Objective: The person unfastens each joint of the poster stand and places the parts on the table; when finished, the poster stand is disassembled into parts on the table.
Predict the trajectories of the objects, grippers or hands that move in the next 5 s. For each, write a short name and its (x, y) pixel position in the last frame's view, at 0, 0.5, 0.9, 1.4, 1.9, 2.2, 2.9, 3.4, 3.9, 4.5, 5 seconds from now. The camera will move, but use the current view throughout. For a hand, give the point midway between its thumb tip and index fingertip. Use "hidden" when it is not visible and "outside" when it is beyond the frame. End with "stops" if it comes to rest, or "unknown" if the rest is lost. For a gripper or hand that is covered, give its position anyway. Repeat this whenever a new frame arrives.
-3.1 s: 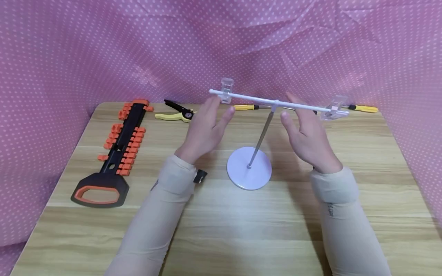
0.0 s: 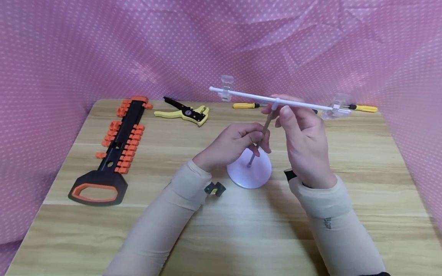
white crossbar with clear clips: (278, 101) (278, 102) (277, 102) (278, 102) (278, 103) (278, 103) (278, 102) (281, 102) (282, 101) (287, 98) (297, 92)
right hand: (270, 105) (265, 105) (261, 109) (262, 110) (263, 110) (262, 109) (262, 108) (265, 107) (266, 107) (269, 105) (280, 97)

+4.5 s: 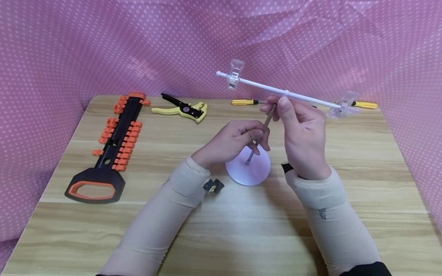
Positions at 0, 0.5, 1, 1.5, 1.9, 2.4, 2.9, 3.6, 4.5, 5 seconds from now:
white crossbar with clear clips: (287, 94) (297, 87) (307, 82) (310, 80) (311, 80) (309, 79) (312, 78) (297, 95) (285, 117) (283, 122)
right hand: (268, 100) (280, 93) (289, 88) (292, 86) (293, 84) (294, 82) (297, 80) (287, 98) (282, 117) (280, 122)

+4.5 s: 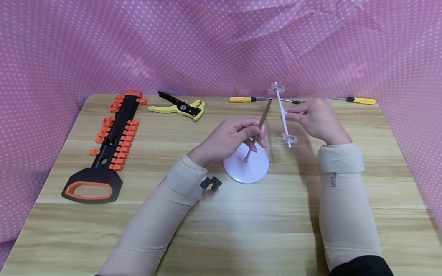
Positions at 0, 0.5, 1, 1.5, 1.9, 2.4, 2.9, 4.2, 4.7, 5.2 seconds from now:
white crossbar with clear clips: (282, 113) (281, 119) (278, 122) (276, 124) (276, 126) (275, 129) stops
left hand: (259, 134) (259, 134) (259, 134) (259, 134) (258, 135) (259, 135) (259, 134) (259, 135) (261, 134) (254, 147)
right hand: (280, 114) (278, 119) (276, 125) (274, 126) (274, 127) (274, 130) (275, 130) (270, 108) (261, 118) (261, 120)

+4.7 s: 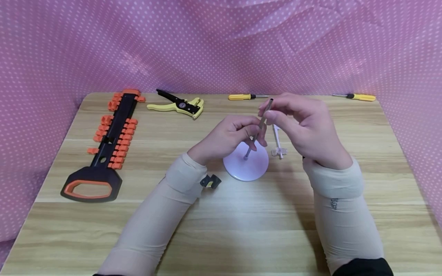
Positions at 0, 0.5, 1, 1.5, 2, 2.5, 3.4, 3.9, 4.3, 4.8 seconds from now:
left hand: (260, 132) (254, 144) (242, 159) stops
right hand: (261, 115) (261, 117) (260, 116) (260, 121) (256, 130) (254, 131) (252, 127) (253, 125) (252, 127) (252, 129)

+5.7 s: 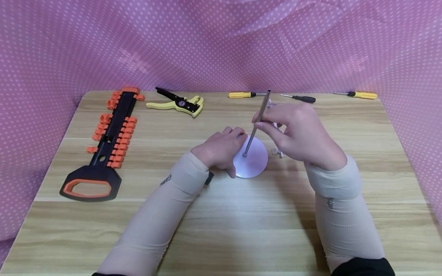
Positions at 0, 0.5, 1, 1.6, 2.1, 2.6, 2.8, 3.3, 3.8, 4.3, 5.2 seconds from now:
metal stand pole: (258, 120) (256, 123) (256, 123) (306, 88) (308, 83) (303, 88) (302, 89) (304, 90) (301, 96) (297, 105) (291, 130)
right hand: (253, 125) (251, 127) (252, 125) (296, 95) (299, 87) (299, 83) (298, 83) (298, 83) (297, 87) (293, 93) (284, 116)

